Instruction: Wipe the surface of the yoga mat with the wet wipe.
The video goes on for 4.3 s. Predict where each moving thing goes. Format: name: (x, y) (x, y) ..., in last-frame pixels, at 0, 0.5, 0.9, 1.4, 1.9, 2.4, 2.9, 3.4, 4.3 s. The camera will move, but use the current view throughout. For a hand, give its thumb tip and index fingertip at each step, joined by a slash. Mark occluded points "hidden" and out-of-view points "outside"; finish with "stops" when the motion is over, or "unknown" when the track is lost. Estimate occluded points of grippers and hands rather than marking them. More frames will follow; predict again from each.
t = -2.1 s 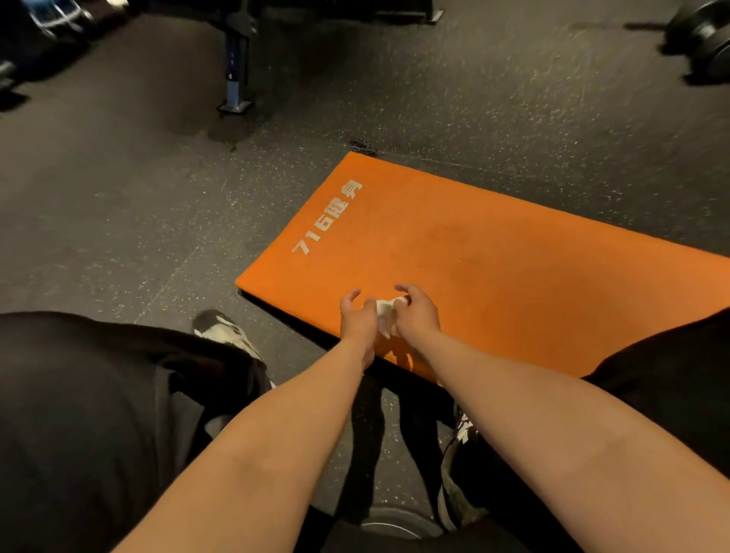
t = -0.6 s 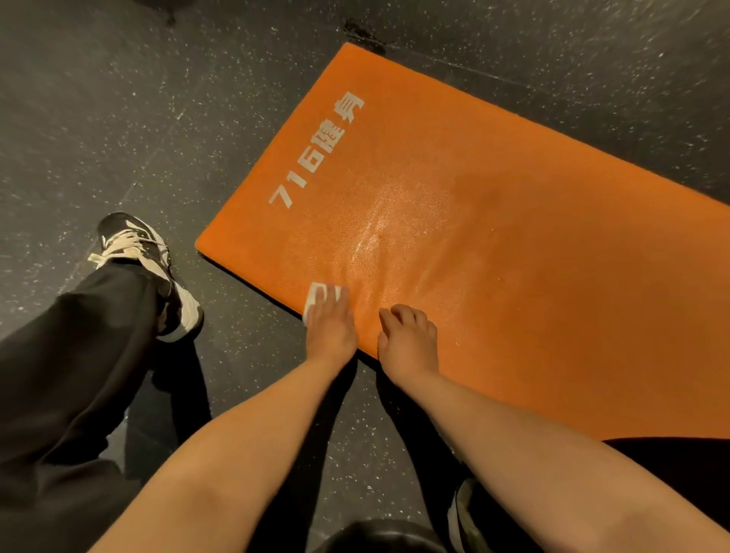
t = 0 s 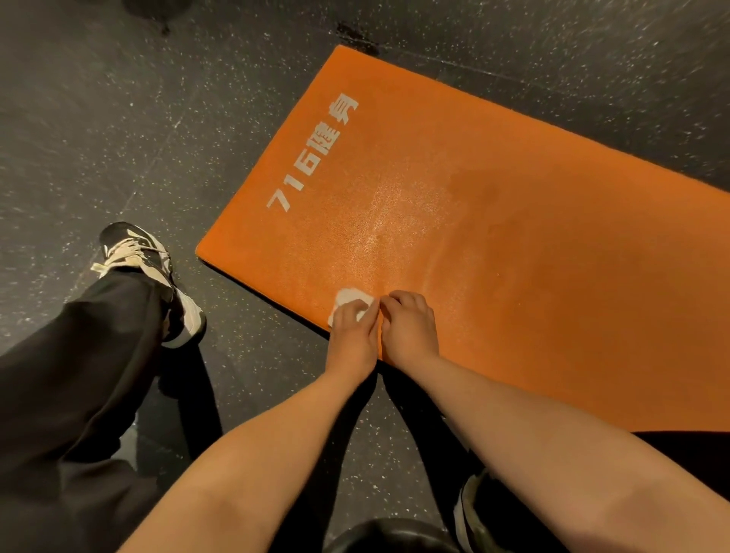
white wet wipe: (351, 306) (347, 275) (387, 266) (368, 298) (357, 315) (364, 325) (360, 326) (380, 333) (409, 341)
left hand: (374, 321)/(377, 299) (358, 288)/(354, 263) (395, 287)/(402, 264) (382, 318)/(383, 292) (370, 332)/(368, 306) (364, 337)/(362, 310) (351, 334)/(344, 306) (362, 338)/(357, 309) (391, 325)/(393, 308)
right hand: (390, 313)/(384, 294) (396, 303)/(388, 279) (405, 295)/(409, 267) (397, 314)/(397, 291) (391, 334)/(385, 314) (397, 341)/(398, 311) (407, 346)/(406, 319) (419, 347)/(422, 324) (432, 332)/(426, 325)

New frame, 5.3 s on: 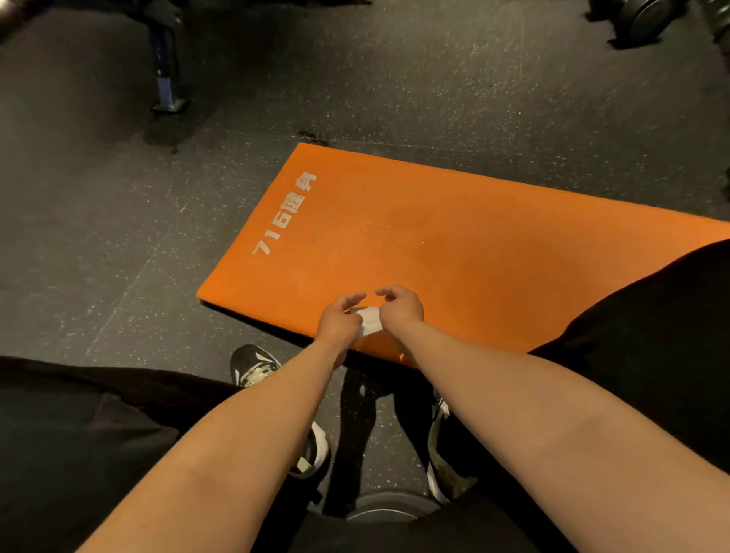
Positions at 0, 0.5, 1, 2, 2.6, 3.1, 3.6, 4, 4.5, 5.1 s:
white wet wipe: (370, 320) (372, 321) (371, 318) (359, 320) (347, 312) (352, 315) (351, 319) (363, 299) (356, 282) (354, 278)
left hand: (356, 323)/(365, 296) (366, 319)/(364, 303) (361, 317)/(363, 307) (335, 317)/(331, 302) (327, 325)/(323, 304) (331, 328)/(327, 309) (335, 334)/(332, 313) (336, 325)/(333, 308) (342, 287)/(340, 270) (351, 286)/(344, 263)
right hand: (392, 309)/(377, 292) (391, 324)/(381, 302) (378, 316)/(378, 303) (363, 339)/(344, 315) (351, 325)/(337, 301) (351, 333)/(341, 313) (347, 331)/(341, 318) (359, 313)/(356, 293) (360, 293)/(357, 270) (358, 289)/(345, 269)

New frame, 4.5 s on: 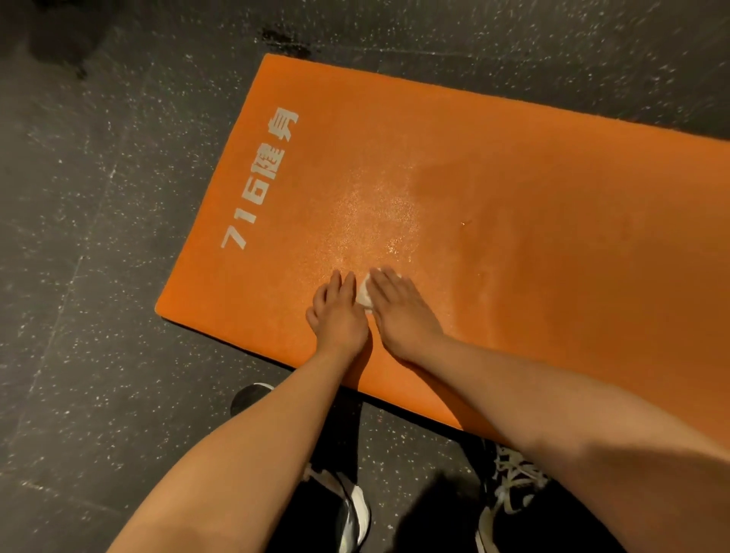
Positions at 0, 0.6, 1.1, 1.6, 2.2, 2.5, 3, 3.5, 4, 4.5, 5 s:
white wet wipe: (372, 292) (368, 281) (376, 281) (395, 261) (393, 236) (377, 281) (365, 348) (369, 361) (369, 351) (372, 312) (382, 235)
left hand: (353, 299)/(348, 272) (364, 293)/(352, 259) (365, 292)/(350, 260) (377, 272)/(371, 242) (380, 277)/(372, 243) (359, 308)/(353, 277) (354, 366)/(341, 340) (358, 382)/(347, 350) (358, 372)/(345, 344) (355, 339)/(347, 314) (332, 285)/(321, 257)
right hand: (380, 307)/(372, 273) (375, 297)/(355, 270) (376, 298)/(365, 271) (385, 274)/(376, 245) (400, 245)/(393, 213) (374, 300)/(368, 266) (365, 369)/(355, 333) (371, 386)/(361, 353) (372, 373)/(362, 344) (376, 329)/(371, 299) (381, 255)/(381, 226)

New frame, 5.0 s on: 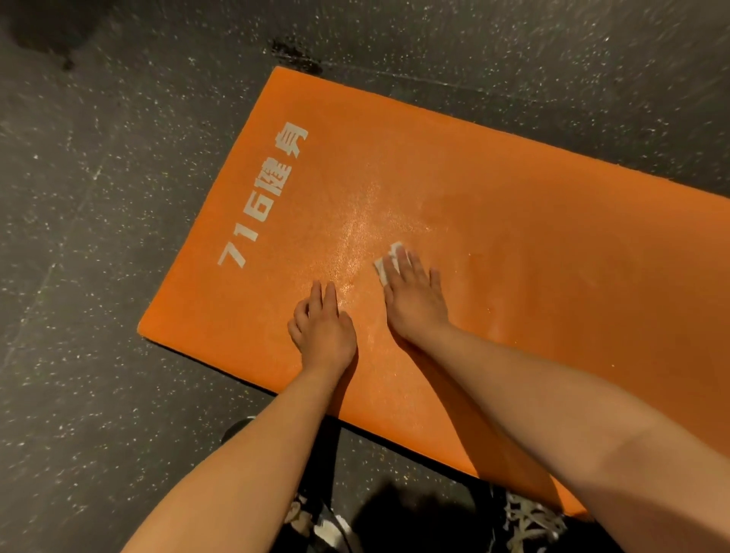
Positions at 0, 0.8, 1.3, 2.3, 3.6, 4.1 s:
white wet wipe: (391, 263) (410, 255) (459, 206) (482, 185) (453, 120) (428, 148)
left hand: (337, 313)/(327, 283) (384, 292)/(382, 260) (410, 237)/(403, 207) (406, 210)/(401, 181) (420, 166)/(410, 136) (412, 179)/(401, 144)
right hand: (390, 285)/(390, 254) (412, 273)/(407, 244) (454, 225)/(458, 196) (472, 203)/(483, 173) (452, 150)/(453, 107) (427, 179)/(421, 142)

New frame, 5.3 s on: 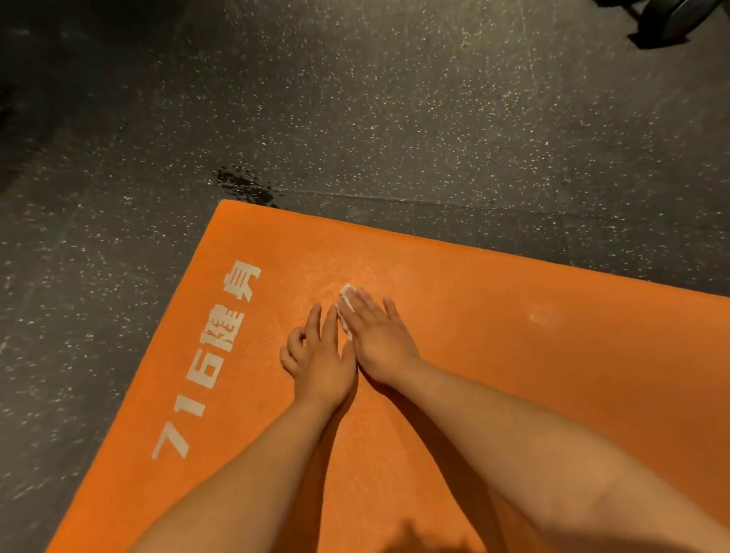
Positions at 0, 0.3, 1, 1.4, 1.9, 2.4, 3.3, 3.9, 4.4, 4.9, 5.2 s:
white wet wipe: (349, 306) (355, 279) (320, 429) (333, 516) outside outside outside outside outside outside outside
orange yoga mat: (433, 479) (433, 479) (433, 479) (433, 479) (433, 479) (433, 479) (477, 501) (467, 538) stops
left hand: (349, 340)/(334, 306) (341, 344)/(316, 304) (315, 481)/(299, 437) outside/(310, 544) outside outside outside outside outside outside outside
right hand: (352, 330)/(342, 292) (361, 303)/(352, 262) (336, 440)/(312, 405) (351, 530)/(321, 493) outside/(366, 535) outside outside outside outside outside outside

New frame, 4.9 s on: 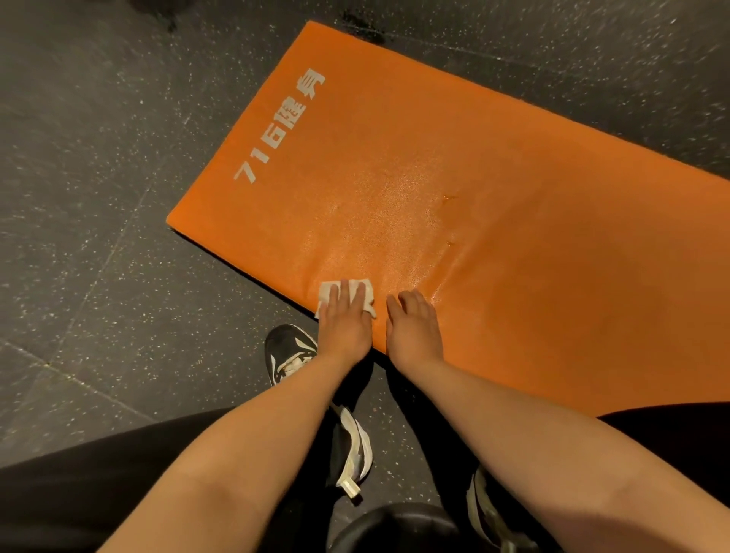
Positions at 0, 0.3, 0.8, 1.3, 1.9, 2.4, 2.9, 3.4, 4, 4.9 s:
white wet wipe: (346, 298) (348, 302) (362, 313) (362, 308) (355, 305) (350, 303) (356, 306) (365, 313) (387, 330) (410, 315)
left hand: (361, 309)/(358, 280) (362, 315)/(359, 286) (376, 319)/(370, 296) (377, 319)/(370, 293) (372, 313)/(362, 288) (366, 310)/(352, 284) (371, 315)/(358, 289) (382, 323)/(371, 295) (404, 341)/(394, 309) (400, 316)/(409, 290)
right hand: (392, 317)/(393, 293) (395, 323)/(391, 299) (398, 333)/(398, 303) (406, 344)/(406, 310) (412, 352)/(413, 313) (419, 350)/(420, 314) (423, 348)/(422, 312) (412, 349)/(410, 314) (435, 340)/(436, 313) (432, 312)/(430, 297)

